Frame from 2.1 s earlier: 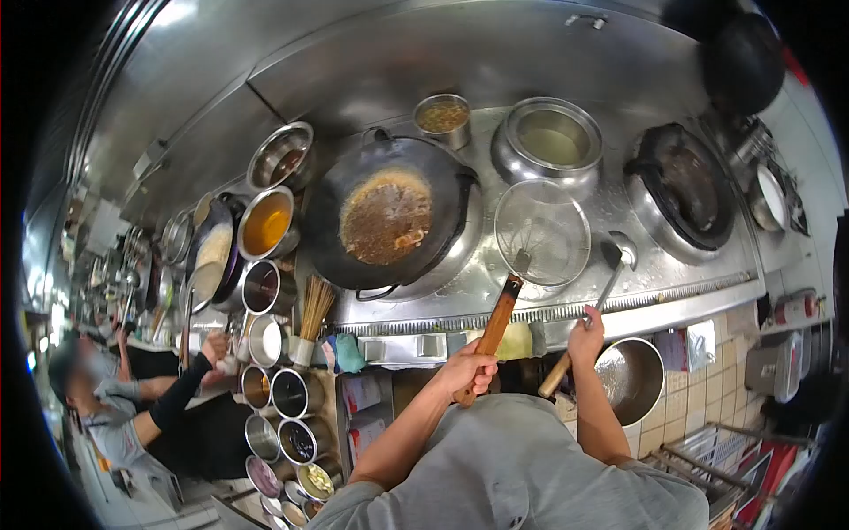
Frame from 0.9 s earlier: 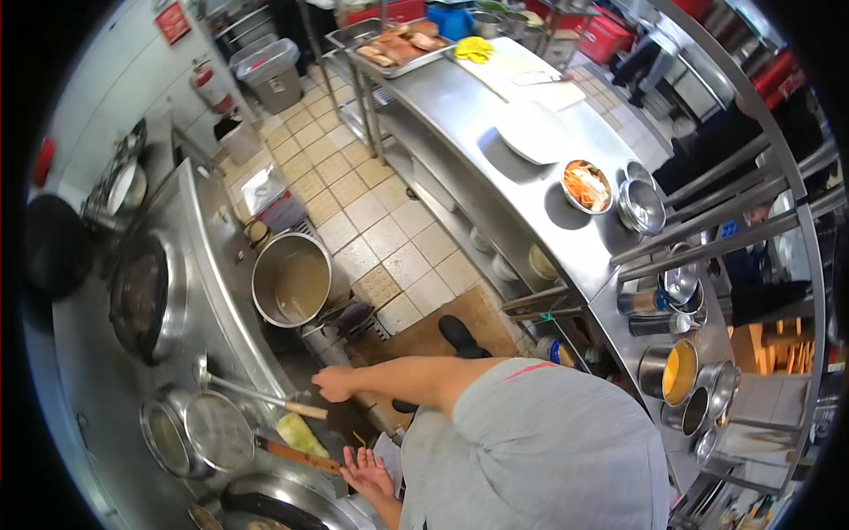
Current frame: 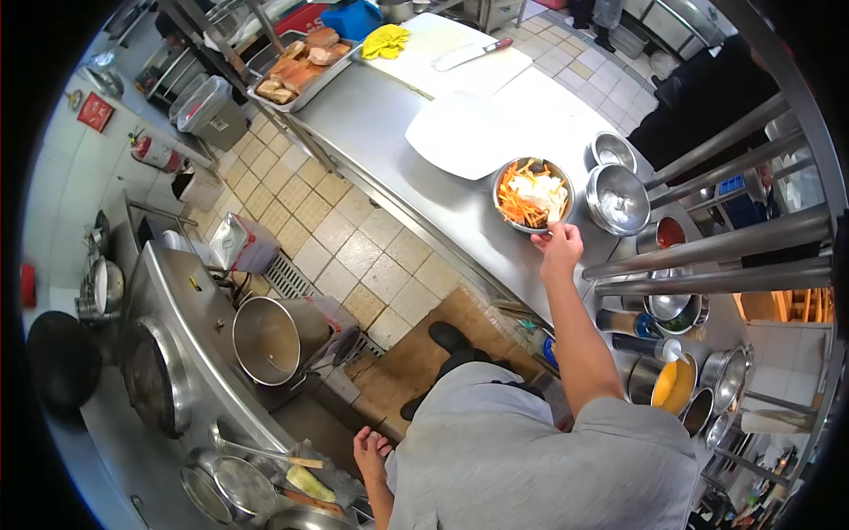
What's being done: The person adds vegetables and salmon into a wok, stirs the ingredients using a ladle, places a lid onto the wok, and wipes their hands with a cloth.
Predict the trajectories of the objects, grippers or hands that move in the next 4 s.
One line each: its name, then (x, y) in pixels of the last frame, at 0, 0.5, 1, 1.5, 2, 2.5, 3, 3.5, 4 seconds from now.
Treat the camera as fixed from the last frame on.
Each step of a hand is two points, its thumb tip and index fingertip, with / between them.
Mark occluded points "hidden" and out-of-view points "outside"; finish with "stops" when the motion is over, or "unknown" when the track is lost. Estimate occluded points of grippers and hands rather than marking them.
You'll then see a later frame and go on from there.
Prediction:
mesh strainer with wooden handle: (248, 486) (248, 486) (251, 492) (252, 497) (250, 499) (253, 502) (261, 509) (258, 511) (254, 503)
small steel bowl: (533, 196) (335, 314) (235, 474) (225, 498) (203, 512) (209, 475) (392, 169) (485, 193) (499, 207)
chopped cabbage and carrots: (533, 193) (336, 308) (237, 465) (245, 492) stops
left hand: (373, 434)/(369, 429) (358, 492)/(355, 485) (312, 522)/(308, 508) (295, 511)/(296, 499) (296, 511)/(297, 500) (302, 510)/(302, 503) (317, 513)/(316, 506) (315, 512)/(315, 507) (319, 506)/(318, 498)
right hand: (552, 221)/(555, 226) (363, 335)/(368, 335) (235, 477)/(237, 474) (223, 494)/(220, 494) (205, 504)/(203, 502) (209, 471)/(209, 466) (405, 201)/(416, 197) (484, 235)/(494, 226) (503, 236)/(495, 243)

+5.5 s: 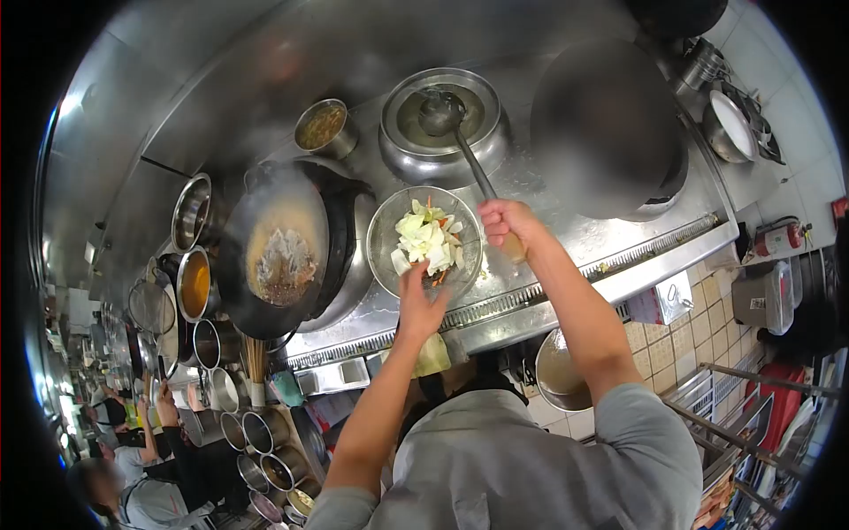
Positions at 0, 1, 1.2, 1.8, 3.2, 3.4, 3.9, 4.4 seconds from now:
mesh strainer with wooden handle: (424, 254) (424, 254) (424, 254) (424, 254) (424, 254) (424, 254) (416, 264) (399, 288)
long steel ladle: (475, 167) (486, 240) (481, 167) (489, 181) (496, 256) (525, 244) (510, 247) (485, 255)
left hand: (447, 291)/(425, 263) (430, 261)/(424, 240) (428, 259)/(423, 242) (421, 254)/(402, 237) (409, 245)/(408, 238) (402, 250)/(395, 239) (416, 376)/(387, 363) (395, 397)/(394, 382)
right hand: (483, 206)/(486, 209) (531, 333)/(531, 318) (508, 239)/(515, 229) (513, 230)/(505, 225) (538, 362)/(539, 342) (556, 346)/(560, 338) (527, 343)/(533, 338) (481, 359)/(487, 351)

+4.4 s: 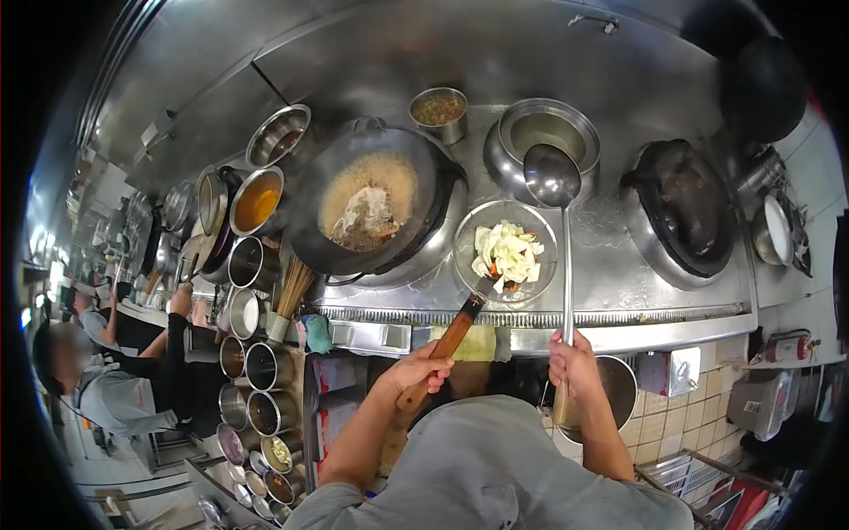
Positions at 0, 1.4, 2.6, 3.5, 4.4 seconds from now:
long steel ladle: (568, 265) (385, 248) (377, 243) (351, 261) (380, 243)
white cloth: hidden (380, 354) (374, 365) (376, 373) (378, 372)
left hand: (454, 364)/(454, 350) (370, 359)/(360, 351) (364, 388)/(357, 391) (368, 397)/(362, 398) (372, 395)/(369, 397)
right hand: (552, 346)/(557, 340) (388, 293)/(402, 258) (377, 278)/(394, 247) (354, 297)/(369, 263) (388, 275)/(399, 247)

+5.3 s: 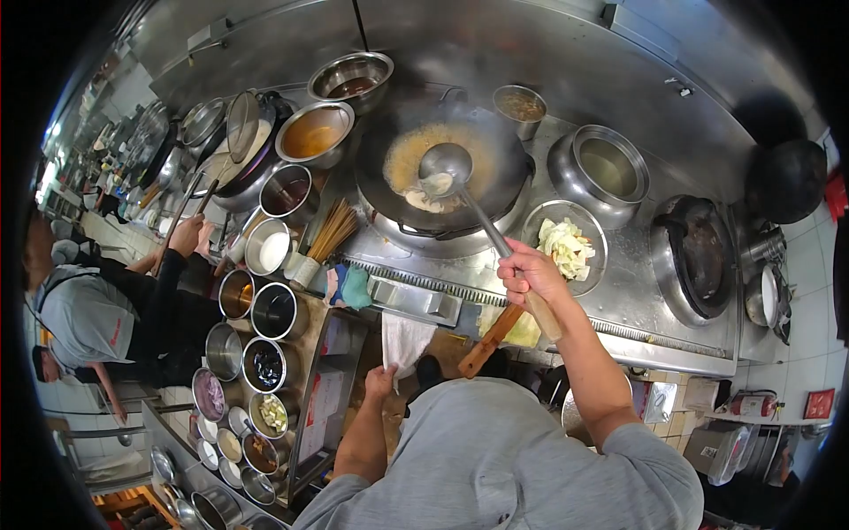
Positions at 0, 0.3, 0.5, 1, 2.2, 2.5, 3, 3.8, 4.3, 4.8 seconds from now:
long steel ladle: (487, 225) (505, 229) (505, 231) (485, 251) (422, 237) (457, 236) (503, 211) (483, 228) (489, 247) (442, 223)
left hand: (395, 366)/(392, 372) (394, 365)/(392, 366) (396, 362)/(394, 362) (388, 361)/(380, 367) (373, 358)/(369, 364) (377, 358)/(377, 364) (387, 364)/(383, 365) (392, 371)/(382, 371) stops
right hand: (506, 263)/(497, 240) (518, 268)/(514, 243) (518, 271)/(517, 245) (494, 287)/(503, 261) (431, 270)/(435, 249) (467, 272)/(468, 247) (503, 234)/(511, 216) (497, 259)/(490, 238) (497, 287)/(500, 259) (449, 244)/(446, 227)

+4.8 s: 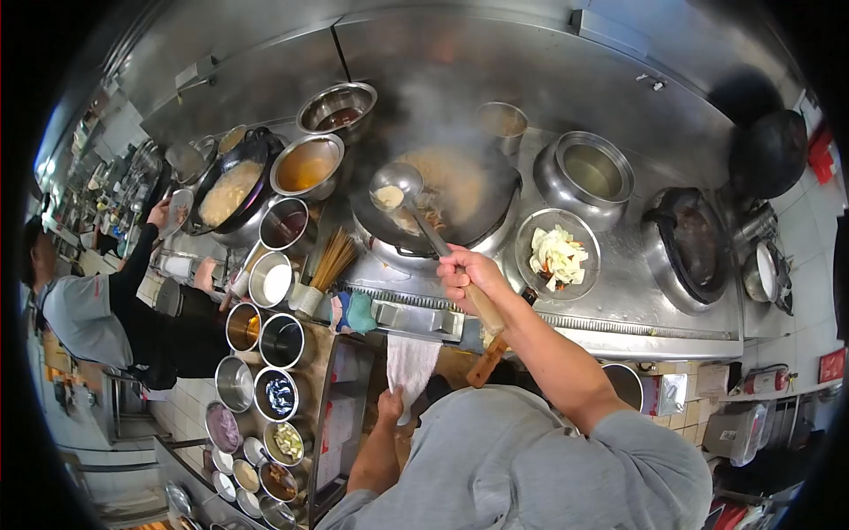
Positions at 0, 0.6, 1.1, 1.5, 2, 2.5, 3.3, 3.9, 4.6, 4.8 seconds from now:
mesh strainer with wooden handle: (552, 264) (552, 264) (552, 264) (555, 263) (559, 261) (567, 260) (521, 196) (409, 159) (394, 133) (405, 131)
long steel ladle: (436, 241) (628, 276) (653, 295) (631, 216) (662, 234) (671, 290) (604, 221) (530, 201) (486, 203) (497, 207)
chopped cabbage and carrots: (557, 256) (557, 256) (557, 256) (557, 256) (563, 255) (575, 253) (521, 184) (427, 163) (438, 174) (438, 174)
left hand: (400, 387)/(397, 391) (416, 380)/(409, 387) (449, 366)/(436, 365) (489, 344)/(502, 354) (520, 344)/(523, 351) (541, 351)/(539, 343) (435, 318)/(449, 304) (371, 265)/(370, 257) (362, 271)/(358, 254) (377, 271)/(375, 255)
right hand: (445, 259)/(441, 245) (630, 318)/(629, 295) (638, 343)/(655, 324) (624, 240)/(626, 234) (661, 252)/(657, 245) (661, 321)/(676, 304) (584, 283)/(601, 264) (527, 259)/(538, 234) (493, 262)/(499, 231) (499, 262)/(509, 235)

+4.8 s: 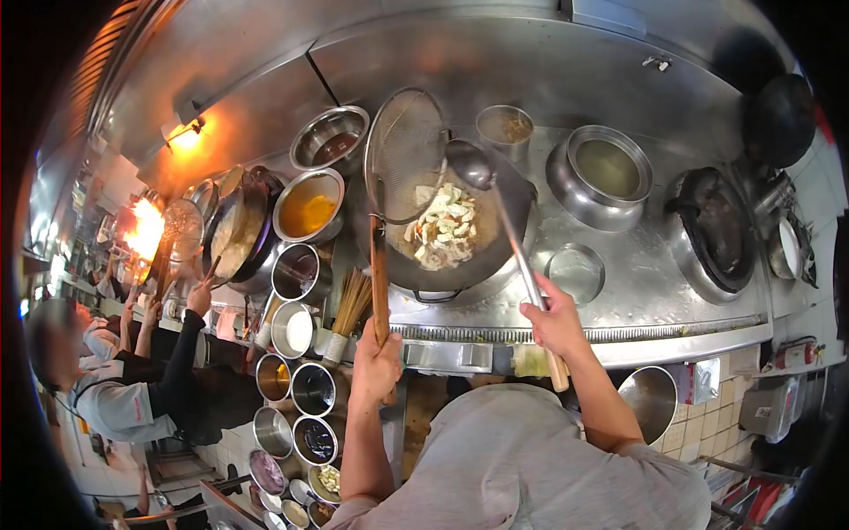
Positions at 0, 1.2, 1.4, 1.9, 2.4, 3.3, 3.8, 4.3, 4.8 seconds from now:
mesh strainer with wooden handle: (402, 168) (571, 282) (581, 281) (573, 278) stops
long steel ladle: (516, 245) (475, 265) (486, 244) (496, 256) (477, 256) (487, 271) (478, 238) (492, 262) (481, 283)
chopped cabbage and carrots: (447, 219) (424, 233) (420, 231) (420, 232) (421, 238) (417, 239) (429, 231) (434, 242) (429, 258)
white cloth: hidden hidden hidden hidden hidden hidden (438, 379) (444, 383) (451, 398)
left hand: (397, 336)/(392, 317) (508, 377)/(506, 372) (509, 378)/(506, 374) (518, 370)/(516, 367) (493, 379)/(499, 377) (437, 374)/(420, 368) (441, 384)/(433, 386) (441, 395)/(435, 398) (462, 424)/(458, 433)
right hand: (524, 308)/(532, 274) (492, 313)/(493, 280) (505, 298)/(508, 262) (518, 314)/(522, 278) (495, 302)/(497, 268) (509, 330)/(514, 291) (509, 288)/(503, 254) (533, 312)/(522, 280) (522, 315)/(520, 290)

